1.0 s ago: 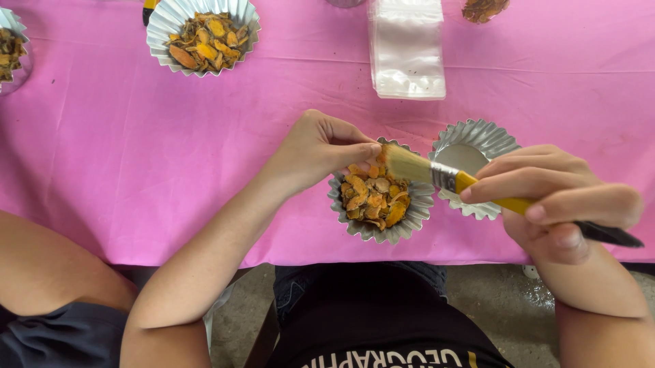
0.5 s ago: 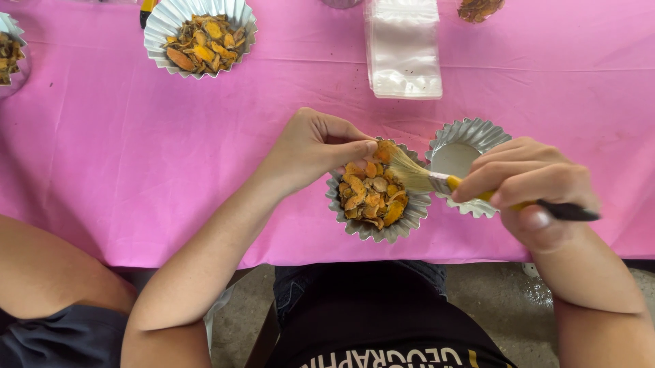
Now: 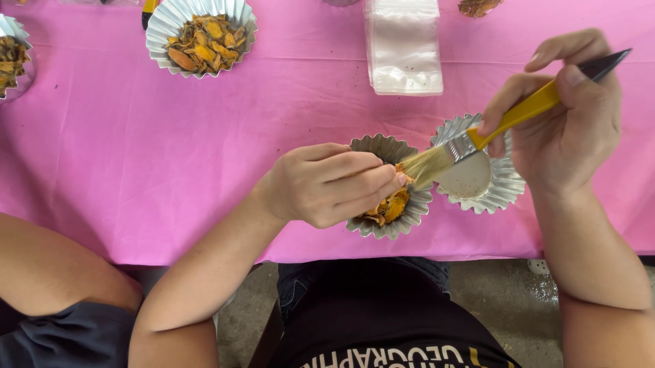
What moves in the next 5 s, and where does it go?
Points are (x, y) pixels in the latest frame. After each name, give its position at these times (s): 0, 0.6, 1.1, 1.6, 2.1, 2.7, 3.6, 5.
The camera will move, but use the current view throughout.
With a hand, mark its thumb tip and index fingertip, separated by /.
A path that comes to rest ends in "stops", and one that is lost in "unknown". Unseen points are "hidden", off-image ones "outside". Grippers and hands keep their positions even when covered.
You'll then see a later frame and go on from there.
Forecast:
yellow-handled paintbrush: (495, 128) (490, 124) (518, 116) (498, 122) (538, 125) (524, 115) (498, 116) (489, 118)
dried orange turmeric slice: (404, 175) (406, 190) (413, 183) (411, 184) (409, 187) (417, 189) (417, 186) (417, 181)
left hand: (391, 174)/(399, 179) (407, 183)/(398, 201) (411, 188)/(406, 205) (411, 190)/(409, 206) (407, 201)/(402, 210) (396, 190)/(410, 198) (416, 191)/(404, 206) (412, 180)/(411, 191)
right hand: (563, 71)/(546, 72) (539, 75)/(527, 67) (619, 70)/(598, 68) (550, 82)/(536, 71) (632, 69)/(609, 64) (616, 58)/(585, 53) (536, 76)/(525, 62) (515, 74)/(501, 64)

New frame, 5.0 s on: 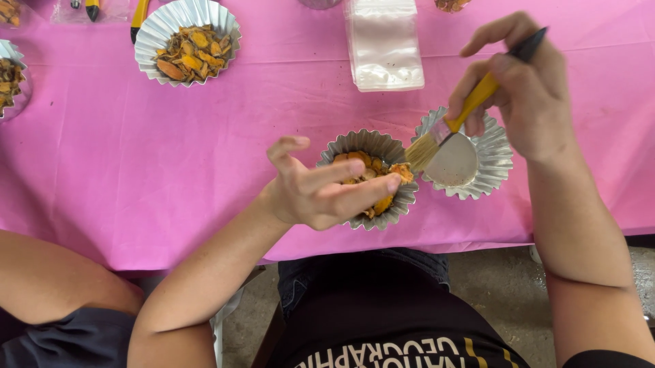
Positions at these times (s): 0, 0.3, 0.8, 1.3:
yellow-handled paintbrush: (466, 107) (552, 63) (551, 43) (523, 62)
dried orange turmeric slice: (401, 173) (424, 163) (452, 180) (452, 180)
left hand: (396, 172)/(393, 182) (418, 158)/(421, 150) (379, 165)/(379, 178) (313, 152)/(333, 162)
right hand: (487, 64)/(473, 55) (652, 8)/(566, 59) (620, 33)/(556, 36) (590, 28)/(518, 65)

